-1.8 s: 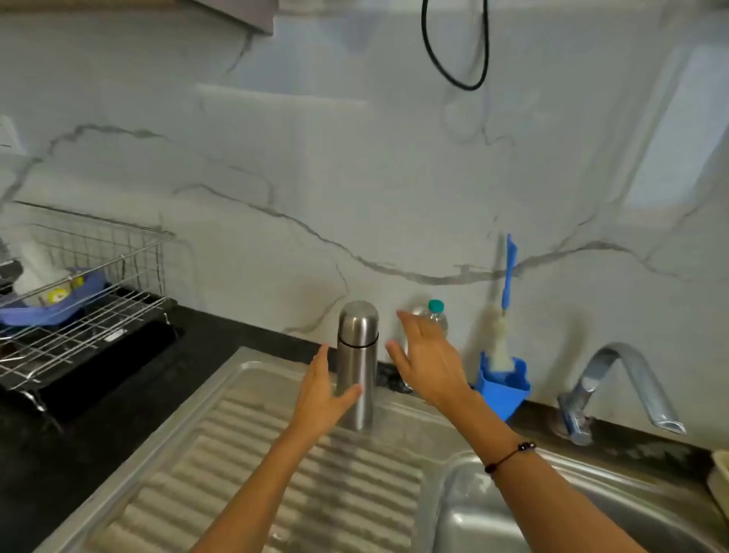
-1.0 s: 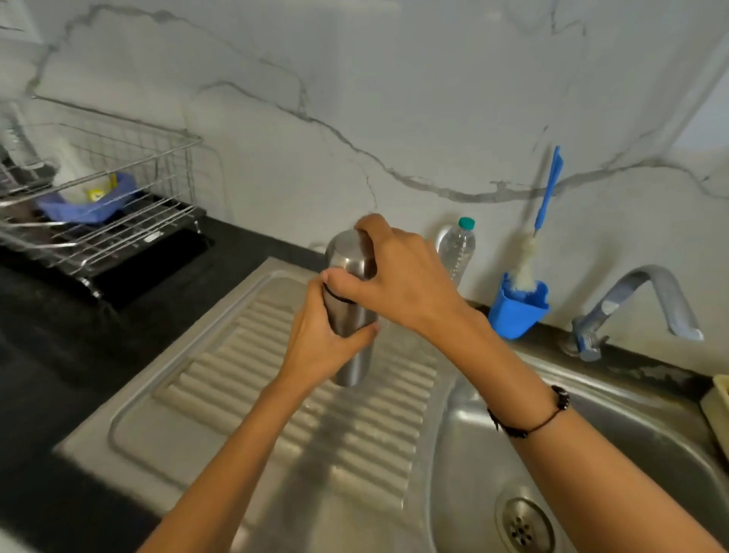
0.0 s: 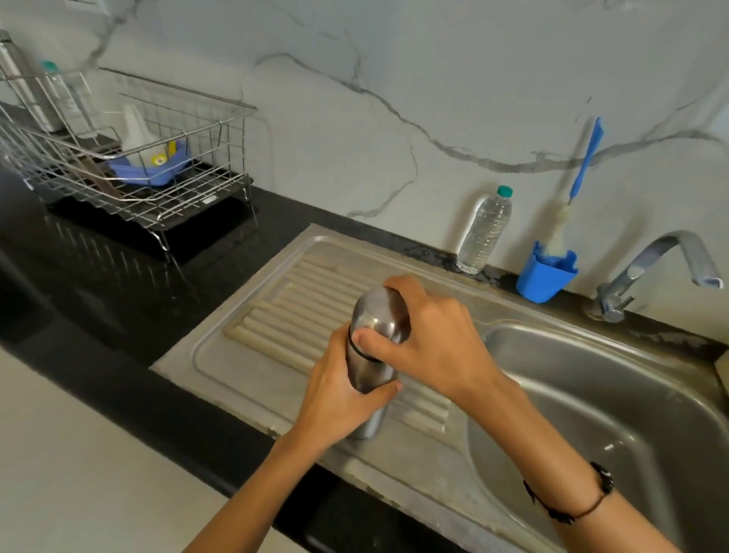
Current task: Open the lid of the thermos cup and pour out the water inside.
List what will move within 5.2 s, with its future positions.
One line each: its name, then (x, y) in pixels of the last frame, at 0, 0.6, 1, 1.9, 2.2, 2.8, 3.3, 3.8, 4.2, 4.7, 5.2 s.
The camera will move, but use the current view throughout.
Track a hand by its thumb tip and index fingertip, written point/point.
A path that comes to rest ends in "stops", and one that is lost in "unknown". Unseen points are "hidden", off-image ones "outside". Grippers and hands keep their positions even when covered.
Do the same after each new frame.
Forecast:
steel thermos body: (369, 390) (361, 402) (359, 397) (356, 405) (358, 407) (356, 406) (355, 410) (354, 409) (359, 398) (361, 397) (358, 415)
steel thermos cap: (380, 318) (357, 325) (363, 325) (353, 344) (362, 335) (364, 347) (360, 346) (356, 346) (425, 305) (419, 329) hidden
black thermos stopper: hidden hidden hidden hidden hidden hidden hidden hidden (368, 331) (365, 331) (346, 337)
left hand: (400, 385)/(364, 328) (397, 380)/(372, 348) (394, 381)/(374, 331) (383, 390)/(377, 355) (381, 402)/(372, 357) (385, 394)/(375, 335) (380, 391)/(374, 342) (381, 390)/(377, 342) (383, 394)/(374, 340) (384, 391)/(371, 336) (386, 375)/(373, 354)
right hand: (351, 329)/(376, 279) (313, 315)/(371, 296) (337, 322)/(362, 316) (333, 345)/(344, 338) (326, 346)/(351, 305) (371, 379)/(313, 332) (351, 368)/(320, 335) (339, 374)/(325, 335) (427, 321)/(404, 285) (424, 342)/(415, 307) (297, 347)/(366, 327)

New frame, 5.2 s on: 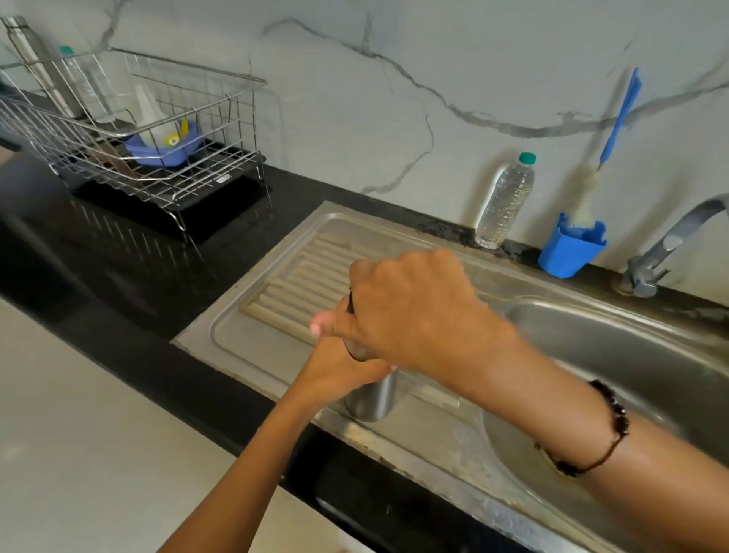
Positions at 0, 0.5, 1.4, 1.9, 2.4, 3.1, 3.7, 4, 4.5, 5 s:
steel thermos body: (370, 388) (367, 375) (367, 378) (368, 379) (367, 377) (369, 364) (369, 361) (369, 358) (595, 380) (604, 387)
black thermos stopper: (353, 306) (370, 297) (368, 304) (368, 301) (373, 311) (440, 273) (418, 338) (423, 335) stops
left hand: (398, 349)/(385, 328) (395, 364)/(389, 318) (392, 365)/(389, 304) (388, 370)/(384, 324) (391, 363)/(385, 312) (391, 369)/(384, 317) (393, 368)/(384, 318) (391, 383)/(382, 309) (624, 427)/(615, 346) (636, 429)/(658, 377)
right hand: (303, 315)/(375, 297) (342, 307)/(381, 299) (368, 319)/(336, 334) (339, 325)/(338, 287) (377, 337)/(325, 301) (439, 292)/(412, 267) (421, 345)/(413, 319) (428, 340)/(429, 303) (687, 541)/outside (700, 550)/(675, 545)

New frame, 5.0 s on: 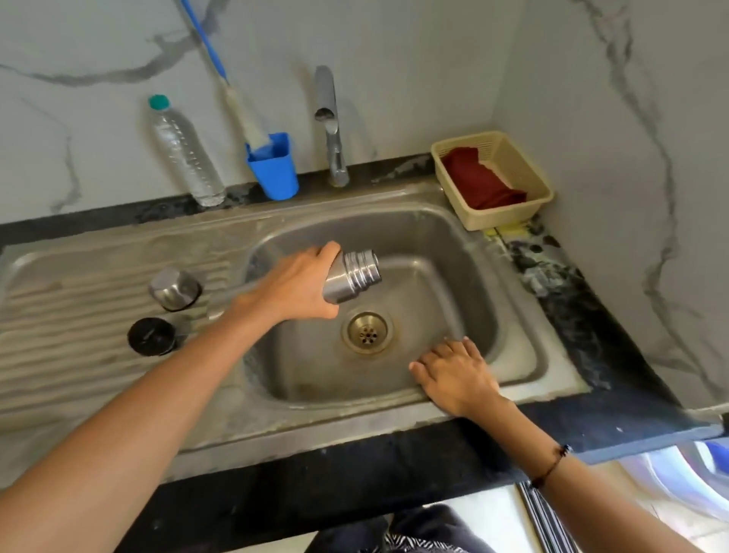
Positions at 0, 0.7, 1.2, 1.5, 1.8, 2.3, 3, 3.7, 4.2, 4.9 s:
steel thermos body: (302, 287) (281, 292) (287, 292) (288, 293) (291, 291) (293, 290) (288, 289) (278, 269) (283, 280) (177, 305)
left hand: (337, 305)/(337, 253) (321, 307)/(326, 268) (326, 309)/(331, 267) (328, 311)/(331, 269) (332, 310)/(335, 267) (333, 307)/(337, 264) (326, 308)/(333, 266) (312, 299)/(332, 264) (316, 309)/(334, 265) (197, 305)/(116, 267)
right hand: (410, 359)/(418, 359) (413, 358)/(419, 360) (414, 358)/(420, 360) (415, 358)/(420, 361) (414, 358)/(420, 360) (414, 357)/(420, 361) (415, 357)/(421, 361) (414, 357)/(421, 362) (414, 358)/(419, 361) (290, 350)/(281, 328)

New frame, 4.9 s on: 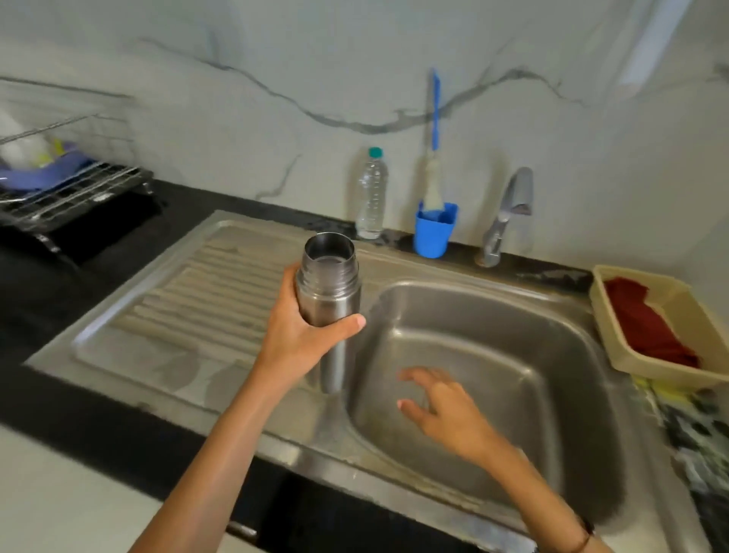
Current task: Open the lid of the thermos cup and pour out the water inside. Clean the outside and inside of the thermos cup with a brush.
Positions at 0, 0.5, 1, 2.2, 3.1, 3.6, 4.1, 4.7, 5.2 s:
steel thermos body: (329, 310) (251, 320) (240, 330) (221, 320) (221, 320) (221, 320) (221, 320) (373, 341) (423, 327)
blue and white bottle brush: (434, 154) (434, 154) (434, 154) (436, 148) (477, 97) (551, 165) (506, 310) (528, 334) (533, 340)
left hand: (362, 322)/(325, 267) (271, 330)/(228, 277) (259, 339)/(216, 282) (446, 245)/(418, 230) (446, 240)/(409, 207) (352, 353)/(342, 354) (271, 362)/(185, 319) (376, 315)/(351, 301) (417, 280)/(446, 307)
right hand: (397, 397)/(395, 372) (328, 364)/(316, 347) (324, 357)/(314, 342) (467, 142)/(456, 146) (500, 69)/(499, 82) (579, 137)/(584, 153) (501, 296)/(505, 299) (541, 332)/(530, 339) (537, 339)/(552, 369)

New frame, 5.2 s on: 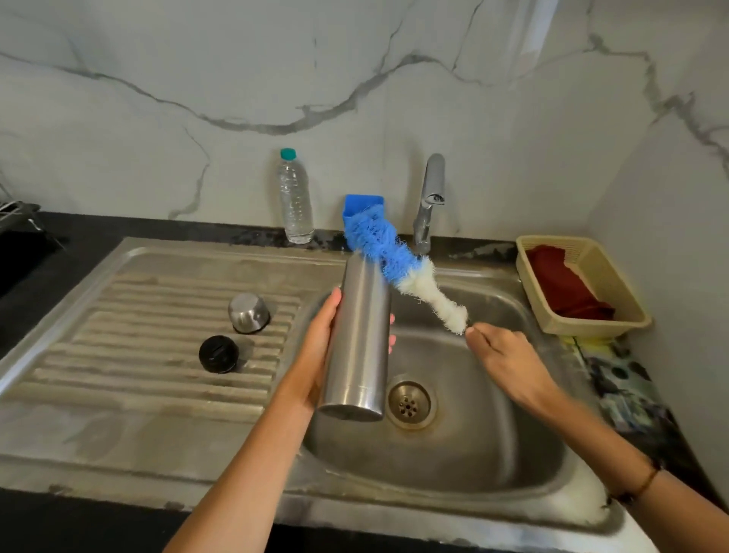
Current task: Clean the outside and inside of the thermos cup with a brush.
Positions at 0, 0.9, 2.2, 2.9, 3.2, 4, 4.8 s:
steel thermos body: (360, 333) (358, 327) (337, 340) (331, 335) (324, 338) (317, 340) (337, 338)
blue and white bottle brush: (465, 327) (456, 316) (445, 362) (439, 342) (429, 352) (428, 372) (437, 349)
left hand: (342, 289)/(379, 308) (337, 288)/(379, 307) (340, 303)/(353, 300) (326, 293)/(349, 308) (307, 308)/(343, 315) (295, 309)/(332, 317) (326, 295)/(359, 309)
right hand: (466, 327)/(482, 354) (457, 317)/(463, 338) (439, 359)/(448, 383) (436, 338)/(451, 363) (425, 347)/(439, 367) (423, 362)/(440, 383) (433, 347)/(444, 368)

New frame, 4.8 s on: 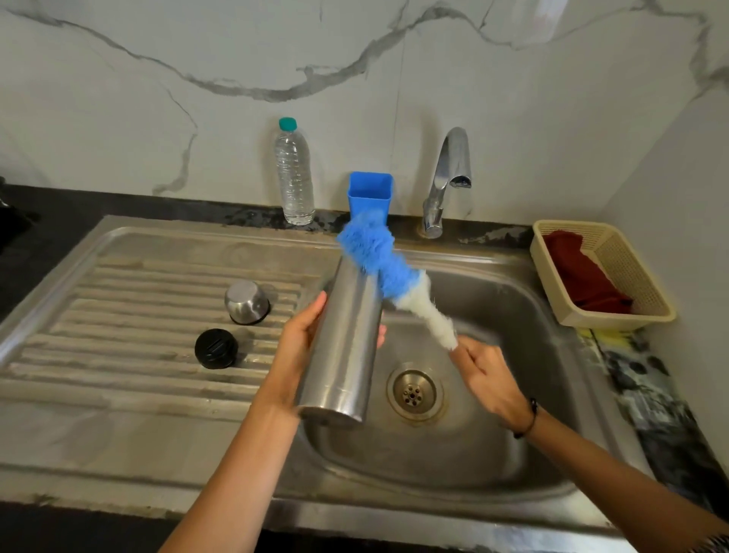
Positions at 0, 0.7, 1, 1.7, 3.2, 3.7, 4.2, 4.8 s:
steel thermos body: (347, 333) (333, 332) (325, 319) (329, 305) hidden (325, 309) (327, 296) (332, 295)
blue and white bottle brush: (453, 344) (447, 346) (461, 393) (464, 386) (462, 378) (452, 356) (451, 385) (450, 366)
left hand: (337, 289)/(371, 302) (325, 286)/(362, 301) (334, 285)/(353, 307) (307, 298)/(335, 311) unknown
right hand: (449, 342)/(462, 366) (445, 347)/(461, 372) (456, 384)/(474, 403) (453, 375)/(479, 397) (451, 371)/(476, 394) (443, 360)/(466, 380) (437, 374)/(462, 399) (440, 362)/(464, 386)

